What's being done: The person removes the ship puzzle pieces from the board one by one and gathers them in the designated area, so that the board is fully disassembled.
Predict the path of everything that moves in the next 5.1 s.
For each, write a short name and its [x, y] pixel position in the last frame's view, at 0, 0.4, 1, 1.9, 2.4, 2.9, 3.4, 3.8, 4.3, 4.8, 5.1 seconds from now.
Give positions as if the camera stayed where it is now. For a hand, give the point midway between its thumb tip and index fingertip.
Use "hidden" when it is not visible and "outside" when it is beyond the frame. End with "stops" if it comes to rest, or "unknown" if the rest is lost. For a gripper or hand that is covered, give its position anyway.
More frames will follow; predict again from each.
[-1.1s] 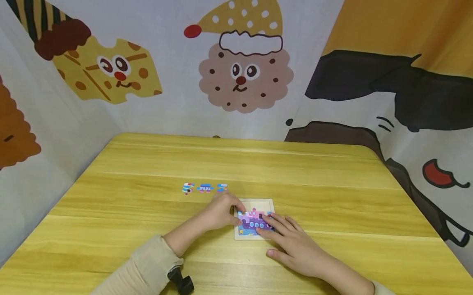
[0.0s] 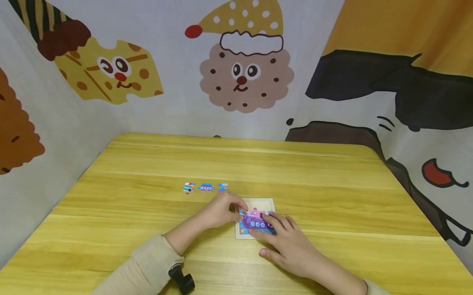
purple ship bow puzzle piece: [246, 216] [246, 216] [247, 213] [213, 209] [199, 204] [190, 204] [187, 203] stops
left hand: [246, 217] [248, 216] [248, 209] [214, 206] [200, 201] [191, 201] [186, 200] [186, 201] [185, 203] [187, 199] [194, 196]

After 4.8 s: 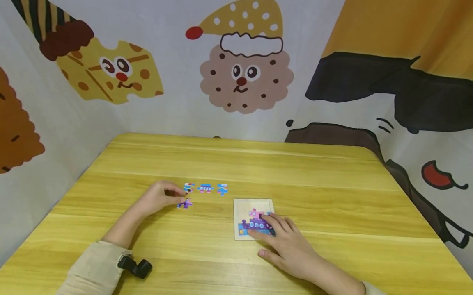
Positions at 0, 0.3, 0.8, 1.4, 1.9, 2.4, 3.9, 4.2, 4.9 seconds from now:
pink ship cabin puzzle piece: [254, 217] [254, 217] [254, 217] [254, 217] [254, 217] [255, 217] [255, 215] [253, 211] [235, 211]
left hand: [186, 199] [194, 196] [216, 203] [239, 207] [254, 212] [257, 216] [256, 212] [253, 207] [236, 205]

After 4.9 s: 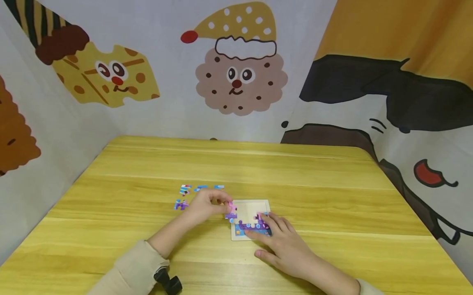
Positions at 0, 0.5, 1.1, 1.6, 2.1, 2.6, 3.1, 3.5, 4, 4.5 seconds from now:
pink ship cabin puzzle piece: [231, 211] [211, 209] [200, 205] stops
left hand: [233, 206] [213, 203] [202, 200] [199, 200] [199, 202] [201, 202] [201, 203] [200, 203] [204, 202] [207, 200]

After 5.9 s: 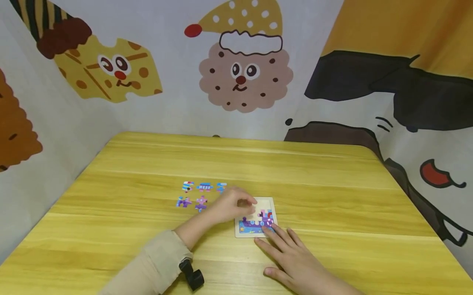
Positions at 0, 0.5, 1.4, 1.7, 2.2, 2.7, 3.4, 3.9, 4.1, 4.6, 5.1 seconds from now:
red and pink ship stern puzzle piece: [266, 216] [267, 216] [267, 216] [267, 215] [265, 212] [262, 209] [245, 207] [231, 203] [227, 203] [221, 205] [220, 206]
left hand: [257, 208] [267, 217] [268, 217] [268, 216] [266, 211] [262, 208] [246, 206] [231, 202] [227, 202] [222, 204] [221, 204]

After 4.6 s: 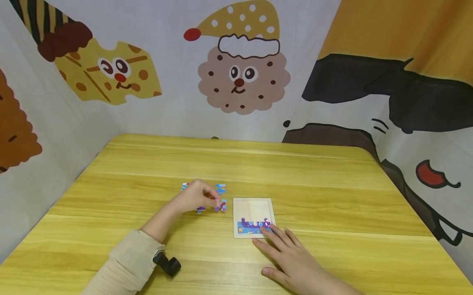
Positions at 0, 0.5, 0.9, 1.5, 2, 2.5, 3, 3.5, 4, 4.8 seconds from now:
left hand: [221, 205] [219, 205] [220, 205] [221, 205] [230, 207] [241, 218] [245, 227] [245, 228] [246, 228] [247, 222]

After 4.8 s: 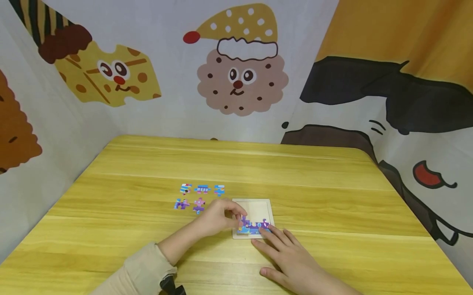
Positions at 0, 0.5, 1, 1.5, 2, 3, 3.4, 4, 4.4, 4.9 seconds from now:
blue and purple corner puzzle piece: [243, 225] [237, 225] [220, 225] [206, 225] [193, 224] [176, 221] [174, 220] [175, 221] [174, 222] hidden
left hand: [246, 223] [239, 221] [223, 221] [209, 222] [195, 220] [178, 217] [177, 217] [177, 219] [180, 217] [199, 220]

